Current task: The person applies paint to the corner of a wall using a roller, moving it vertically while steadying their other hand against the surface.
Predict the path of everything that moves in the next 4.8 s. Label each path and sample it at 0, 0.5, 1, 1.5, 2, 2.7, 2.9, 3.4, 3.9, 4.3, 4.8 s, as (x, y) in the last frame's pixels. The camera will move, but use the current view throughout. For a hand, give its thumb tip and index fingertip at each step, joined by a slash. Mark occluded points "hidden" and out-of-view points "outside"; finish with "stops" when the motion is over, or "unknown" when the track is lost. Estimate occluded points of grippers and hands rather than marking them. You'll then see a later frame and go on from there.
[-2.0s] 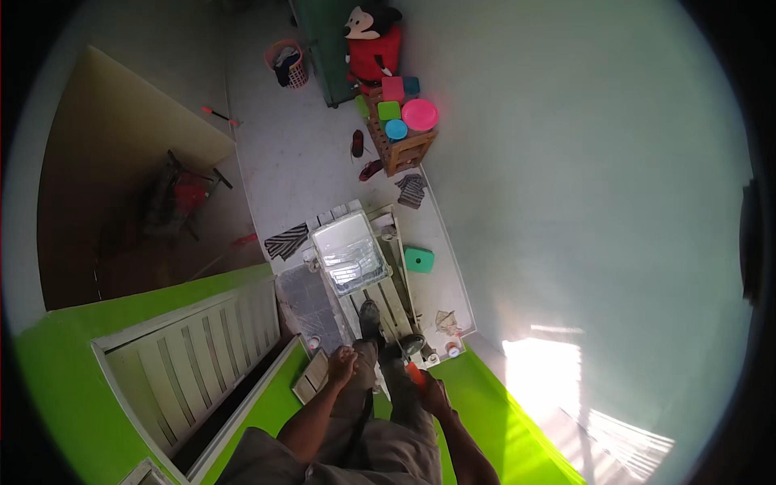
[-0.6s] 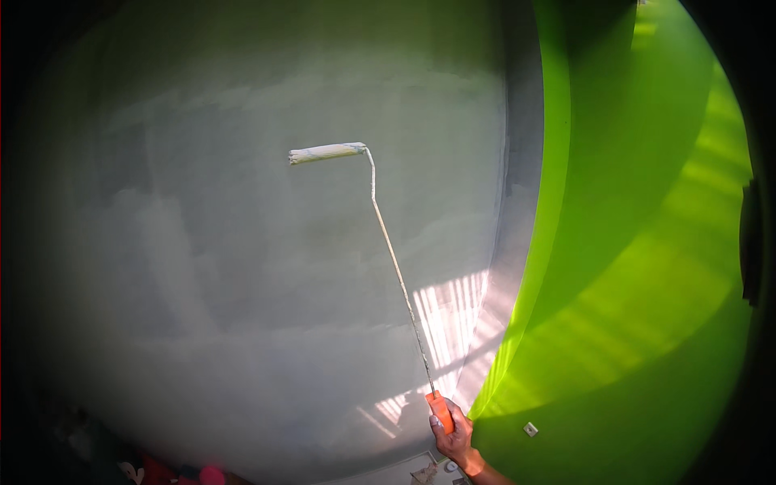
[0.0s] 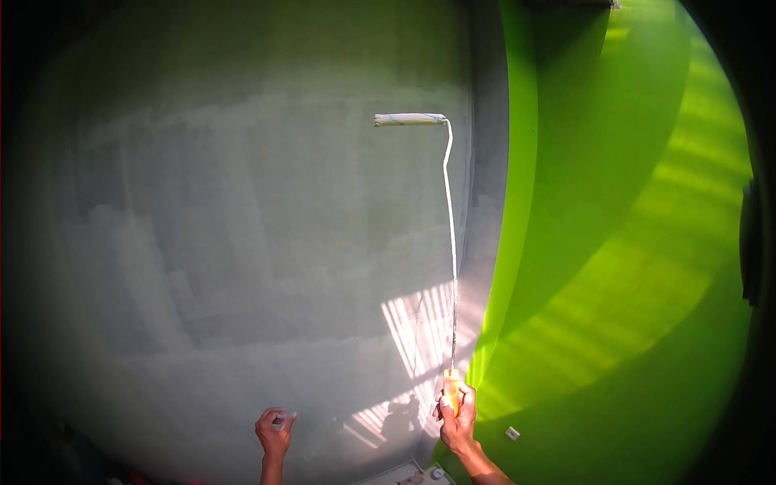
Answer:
long paint roller with orange handle: (453, 249) (461, 241) (481, 131) (481, 55) (482, 33) (487, 36) (489, 46) (492, 68) (492, 107) (492, 136) (496, 180)
left hand: (291, 416)/(283, 415) (259, 316)/(251, 299) (251, 219)/(251, 187) (266, 206)/(264, 177) (270, 206)/(267, 175) stops
right hand: (441, 399)/(449, 386) (438, 388)/(452, 374) (467, 256)/(470, 242) (473, 126)/(483, 129) (473, 88)/(482, 89) (479, 92)/(488, 96) (477, 104)/(486, 108) (476, 137)/(483, 141) (468, 182)/(474, 183) (462, 218)/(467, 222) (456, 266)/(463, 257)

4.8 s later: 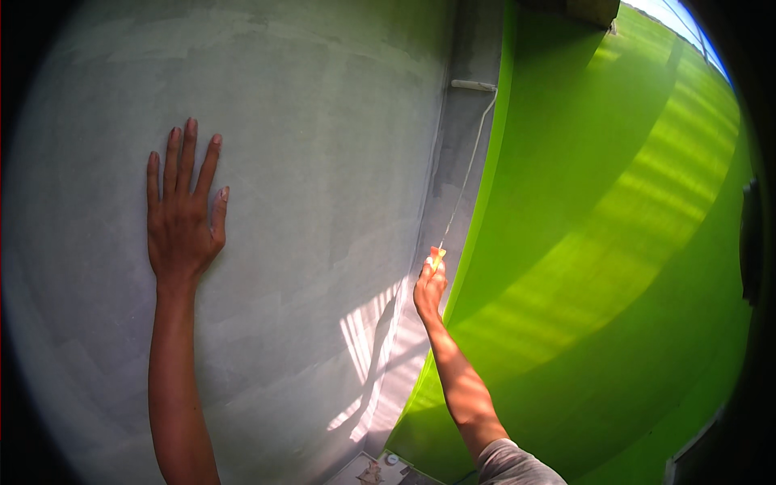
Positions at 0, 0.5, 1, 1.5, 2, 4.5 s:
long paint roller with orange handle: (469, 167) (478, 128) (485, 85) (490, 129) (487, 146) hidden
left hand: (209, 187)/(216, 133) (211, 188)/(218, 135) (211, 190)/(218, 135) (211, 190)/(217, 135) (210, 191)/(218, 135) (224, 189)/(233, 147)
right hand: (427, 261)/(431, 250) (438, 217)/(441, 217) (455, 155)/(459, 153) (457, 219)/(459, 211) (447, 238)/(450, 231) (453, 120)/(455, 116)

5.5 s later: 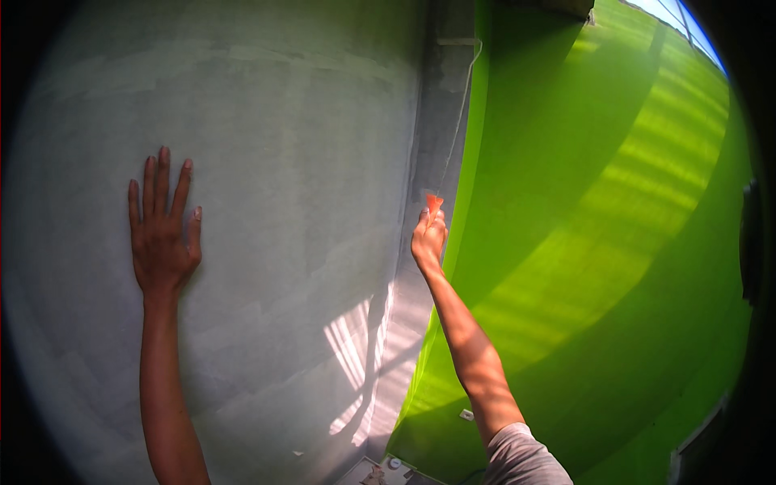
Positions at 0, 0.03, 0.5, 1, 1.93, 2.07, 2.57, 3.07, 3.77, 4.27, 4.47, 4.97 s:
long paint roller with orange handle: (461, 118) (461, 117) (472, 65) (458, 22) (454, 57) (449, 55) (452, 21) (449, 58) (441, 103) (436, 129) (442, 117) (443, 70)
right hand: (425, 206)/(428, 206) (427, 206)/(430, 206) (451, 136)/(455, 136) (442, 73)/(442, 89) (424, 127)/(431, 125) (422, 124)/(428, 124) (422, 78)/(425, 76) (418, 130)/(422, 137) (406, 187)/(411, 183) (402, 217)/(408, 211) (405, 201)/(410, 197) (412, 141)/(416, 142)

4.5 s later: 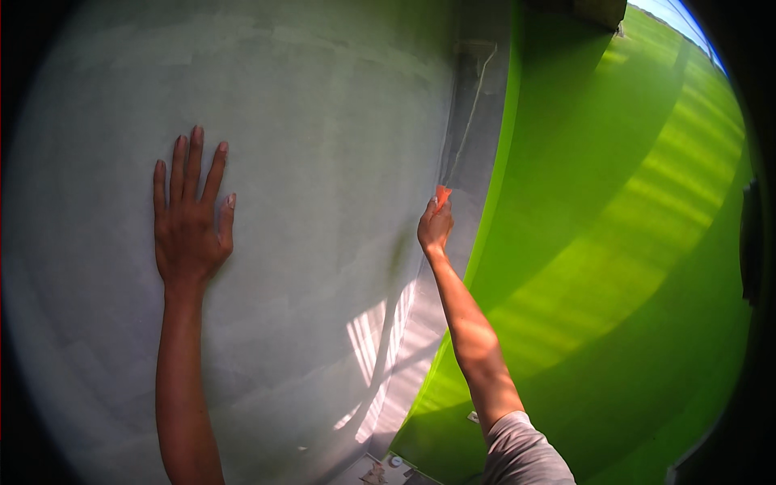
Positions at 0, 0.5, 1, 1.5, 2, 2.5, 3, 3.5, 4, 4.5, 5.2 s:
long paint roller with orange handle: (470, 116) (473, 70) (473, 37) (472, 37) (472, 76) (465, 119) (464, 136) (479, 125) (469, 130) (463, 171) (464, 150)
right hand: (432, 198)/(436, 195) (441, 139)/(444, 140) (444, 92)/(446, 96) (442, 96)/(444, 95) (439, 150)/(441, 151) (430, 201)/(435, 196) (425, 222)/(432, 216) (442, 209)/(449, 206) (434, 216)/(439, 215) (424, 262)/(430, 258) (426, 235)/(428, 236)

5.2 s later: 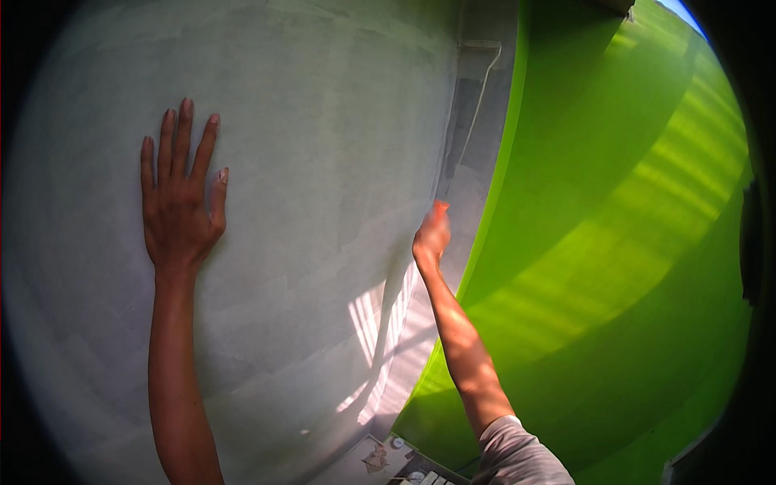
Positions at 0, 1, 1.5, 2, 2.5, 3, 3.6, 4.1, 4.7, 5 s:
long paint roller with orange handle: (472, 125) (482, 180) (489, 159) (497, 105) (487, 176) (487, 151) (506, 75) (505, 30) (512, 24) (506, 64)
right hand: (431, 211)/(433, 213) (433, 276)/(438, 266) (439, 253)/(445, 243) (452, 193)/(456, 187) (436, 273)/(440, 263) (433, 243)/(434, 234) (460, 149)/(459, 157) (469, 83)/(468, 93) (482, 72)/(478, 84) (465, 131)/(464, 140)

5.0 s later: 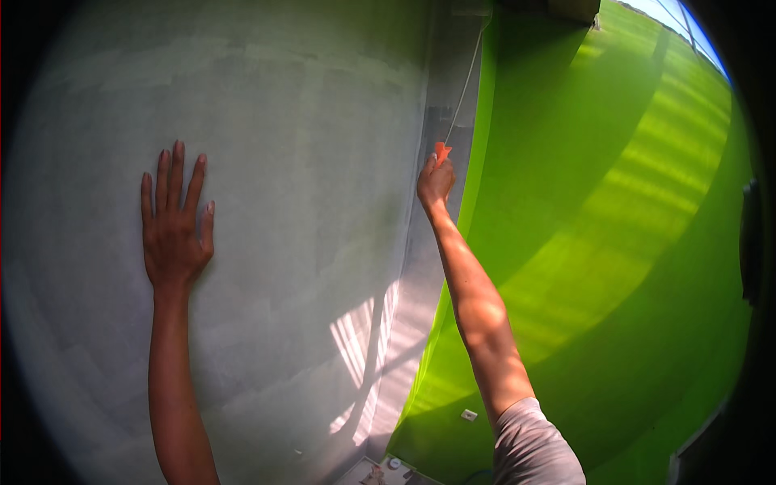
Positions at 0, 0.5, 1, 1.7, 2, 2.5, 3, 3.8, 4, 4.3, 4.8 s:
long paint roller with orange handle: (466, 85) (453, 161) (453, 161) (449, 66) (447, 31) (453, 35) (454, 73) (442, 165) (435, 185) (438, 197) (434, 188)
right hand: (430, 153)/(431, 161) (414, 248)/(422, 239) (408, 255)/(412, 248) (416, 126)/(420, 127) (424, 73)/(425, 80) (423, 84)/(423, 90) (419, 142)/(419, 150) (404, 256)/(409, 249) (397, 276)/(402, 266) (399, 289)/(406, 278) (395, 278)/(401, 268)

